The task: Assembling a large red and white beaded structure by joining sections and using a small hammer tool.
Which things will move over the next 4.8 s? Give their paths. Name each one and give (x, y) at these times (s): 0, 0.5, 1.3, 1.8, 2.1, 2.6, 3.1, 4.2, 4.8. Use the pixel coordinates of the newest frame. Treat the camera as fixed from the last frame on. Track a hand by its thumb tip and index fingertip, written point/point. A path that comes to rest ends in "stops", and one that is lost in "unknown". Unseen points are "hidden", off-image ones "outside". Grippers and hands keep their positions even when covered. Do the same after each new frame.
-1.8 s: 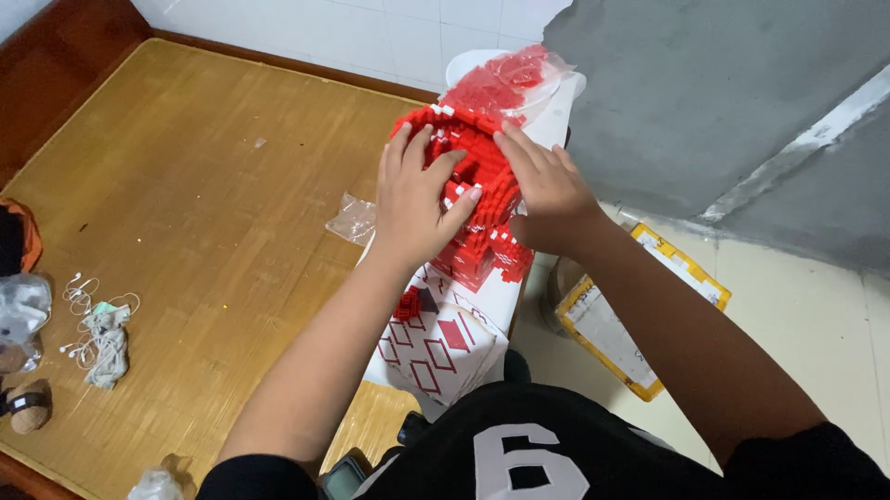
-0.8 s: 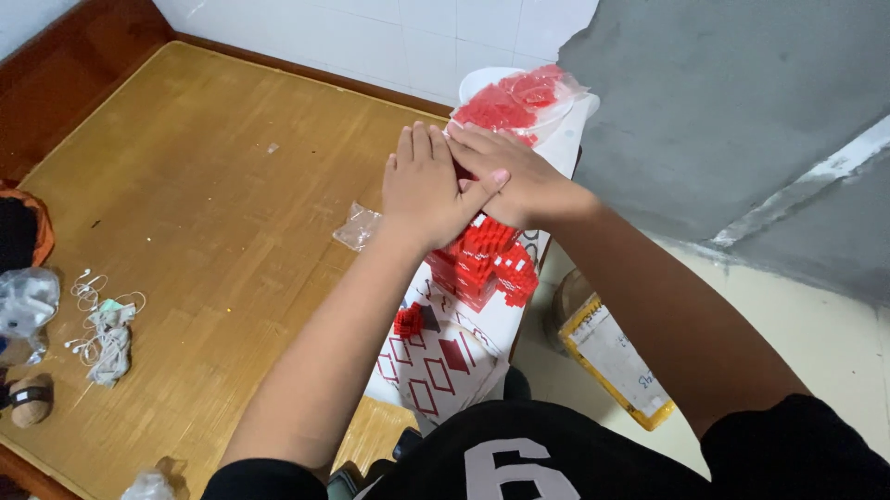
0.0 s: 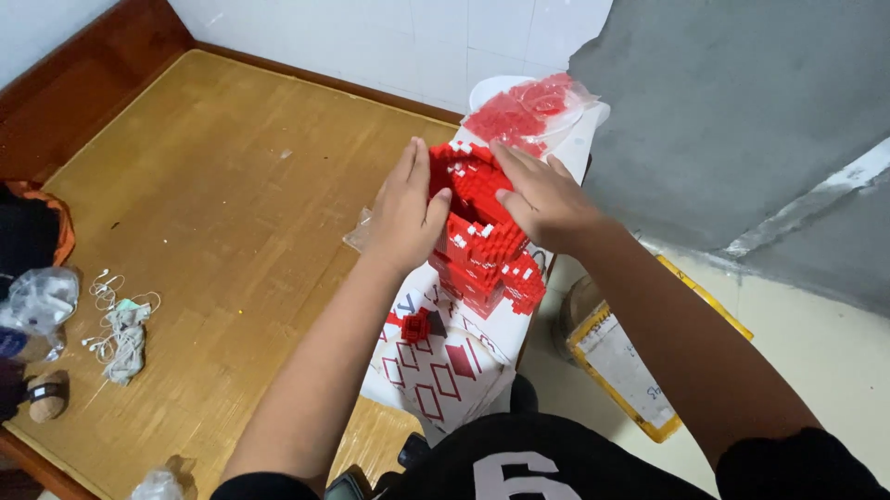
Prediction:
large red and white block figure: (473, 222) (473, 222) (473, 222) (473, 222) (473, 222) (536, 236) (541, 247) (516, 237) (484, 223)
left hand: (445, 193)/(423, 144) (413, 180)/(394, 140) (395, 197)/(404, 188) (448, 305)/(420, 258) (471, 311)/(428, 253) (486, 232)/(476, 205) (486, 275)/(484, 202) (432, 190)/(389, 158) (433, 187)/(404, 156)
right hand: (499, 191)/(489, 148) (525, 181)/(517, 132) (536, 190)/(534, 153) (539, 286)/(537, 238) (529, 296)/(526, 253) (588, 318)/(552, 281) (655, 361)/(607, 325) (538, 247)/(537, 167) (494, 248)/(521, 164)

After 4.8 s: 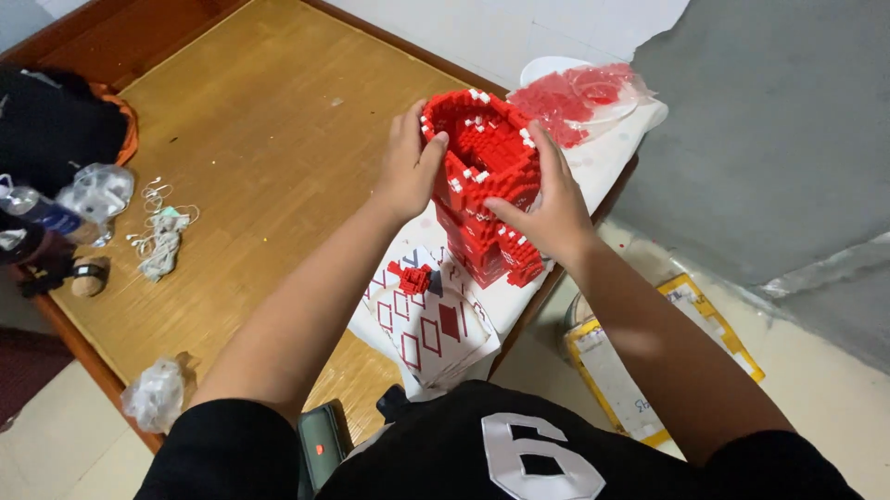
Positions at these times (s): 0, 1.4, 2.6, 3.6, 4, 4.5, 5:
large red and white block figure: (484, 178) (488, 171) (481, 160) (484, 164) (486, 152) (485, 164) (483, 174)
left hand: (443, 135)/(424, 102) (459, 117)/(457, 75) (430, 139)/(442, 83) (431, 123)/(418, 97) (473, 143)/(439, 104) (470, 152)/(440, 104) (471, 211)/(475, 144)
right hand: (486, 203)/(532, 125) (524, 124)/(532, 80) (509, 110)/(474, 81) (528, 118)/(501, 85) (530, 138)/(509, 93) (525, 138)/(508, 94) (508, 208)/(496, 157)

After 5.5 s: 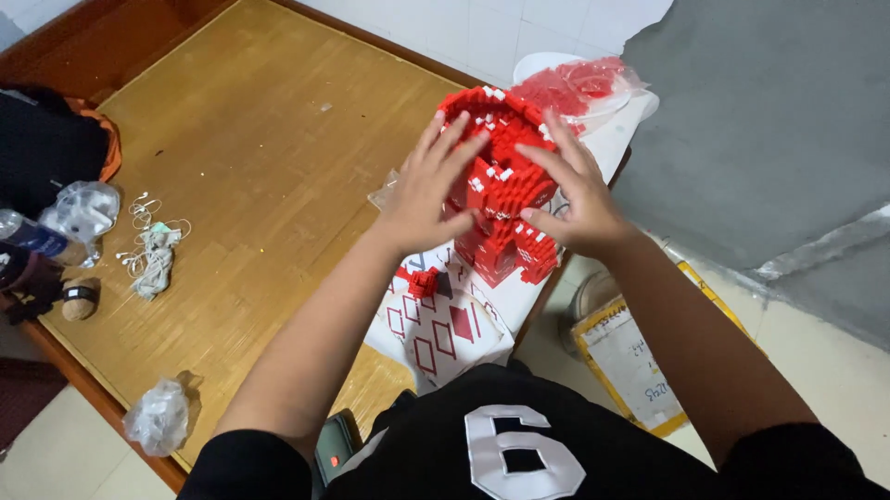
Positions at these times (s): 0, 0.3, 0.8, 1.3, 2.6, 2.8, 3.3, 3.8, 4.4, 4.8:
large red and white block figure: (498, 178) (494, 177) (495, 177) (497, 173) (505, 166) (505, 164) (513, 163) (509, 165) stops
left hand: (477, 219)/(489, 137) (456, 131)/(442, 89) (466, 136)/(453, 101) (492, 197)/(475, 138) (469, 156)/(443, 103) (464, 156)/(444, 106) (457, 117)/(434, 69) (459, 144)/(442, 74) (481, 144)/(435, 95) (477, 170)/(439, 104)
right hand: (522, 212)/(517, 148) (481, 210)/(558, 110) (487, 204)/(550, 118) (517, 217)/(556, 136) (542, 157)/(530, 109) (542, 173)/(526, 117) (533, 109)/(505, 58) (515, 111)/(479, 84) (550, 115)/(508, 84) (543, 118)/(505, 88)

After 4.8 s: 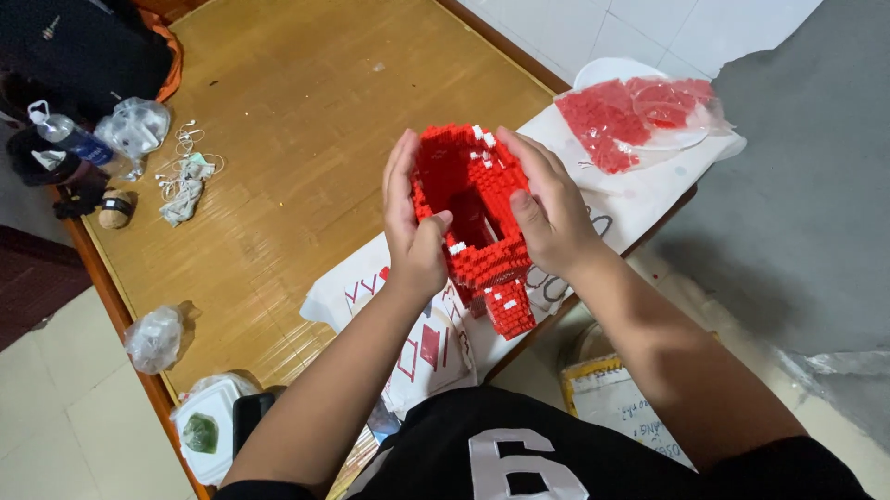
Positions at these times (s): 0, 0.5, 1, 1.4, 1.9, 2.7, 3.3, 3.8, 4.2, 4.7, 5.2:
large red and white block figure: (473, 222) (471, 221) (475, 220) (475, 221) (477, 218) (474, 220) (472, 220) (467, 219) (457, 210) (461, 196) (459, 198)
left hand: (442, 221)/(413, 137) (441, 221)/(410, 137) (416, 190)/(397, 151) (422, 190)/(407, 158) (424, 286)/(409, 234) (468, 324)/(439, 252) (439, 236)/(453, 242) (445, 229)/(453, 242) (432, 220)/(442, 226) (392, 227)/(405, 223) (401, 193)/(413, 181)
right hand: (517, 191)/(499, 133) (504, 199)/(498, 134) (536, 175)/(515, 138) (532, 173)/(514, 137) (584, 192)/(552, 204) (554, 232)/(519, 265) (511, 248)/(498, 264) (504, 253)/(490, 270) (501, 261)/(485, 276) (489, 259)/(477, 269) (486, 253)/(485, 271)

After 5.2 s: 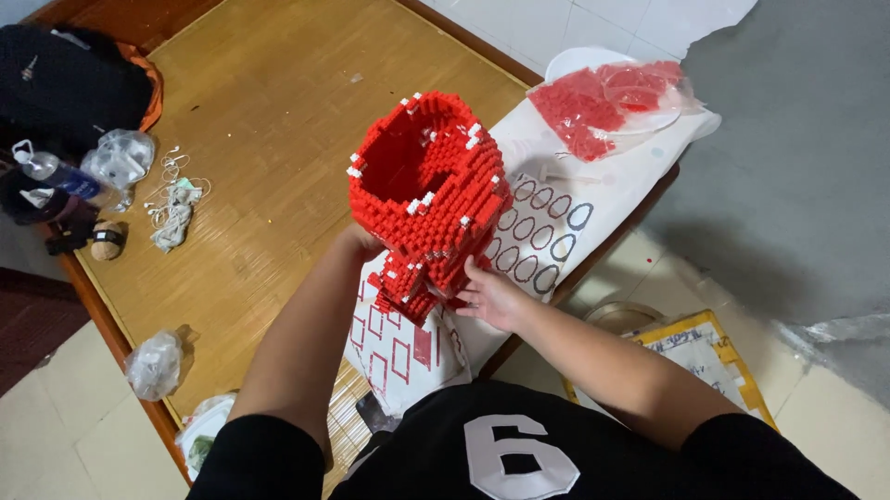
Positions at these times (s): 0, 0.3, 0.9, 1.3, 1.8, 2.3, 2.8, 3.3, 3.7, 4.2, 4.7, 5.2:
left hand: (370, 198)/(383, 186) (356, 215)/(369, 195) (449, 292)/(400, 232) (432, 281)/(398, 228) (428, 283)/(383, 205) (375, 169)/(359, 120) (391, 194)/(371, 139) (359, 180)/(366, 148) (359, 185)/(367, 162) (358, 184)/(364, 161) (376, 196)/(353, 165) (375, 193)/(348, 165)
right hand: (462, 250)/(466, 268) (506, 241)/(507, 240) (475, 246)/(507, 226) (492, 246)/(486, 235) (539, 210)/(531, 216) (457, 118)/(430, 82) (449, 137)/(415, 111) (470, 118)/(433, 98) (470, 122)/(439, 102) (470, 119)/(441, 101) (469, 129)/(461, 103) (502, 159)/(507, 148)

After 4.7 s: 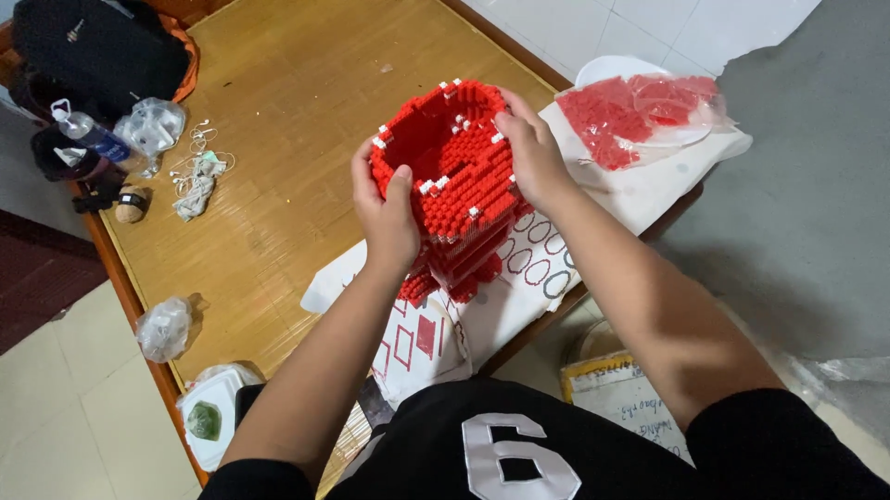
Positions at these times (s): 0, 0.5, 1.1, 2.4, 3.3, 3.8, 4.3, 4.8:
large red and white block figure: (448, 185) (451, 187) (469, 194) (452, 186) stops
left hand: (402, 170)/(383, 139) (403, 167)/(378, 137) (472, 152)/(442, 91) (378, 171)/(369, 148) (406, 170)/(392, 166) (431, 174)/(398, 166) (435, 173)/(371, 147) (397, 158)/(385, 118)
right hand: (502, 112)/(495, 87) (532, 145)/(536, 137) (502, 198)/(504, 219) (516, 167)/(542, 162) (497, 129)/(513, 136) (472, 155)/(516, 140) (456, 171)/(519, 119) (487, 129)/(468, 89)

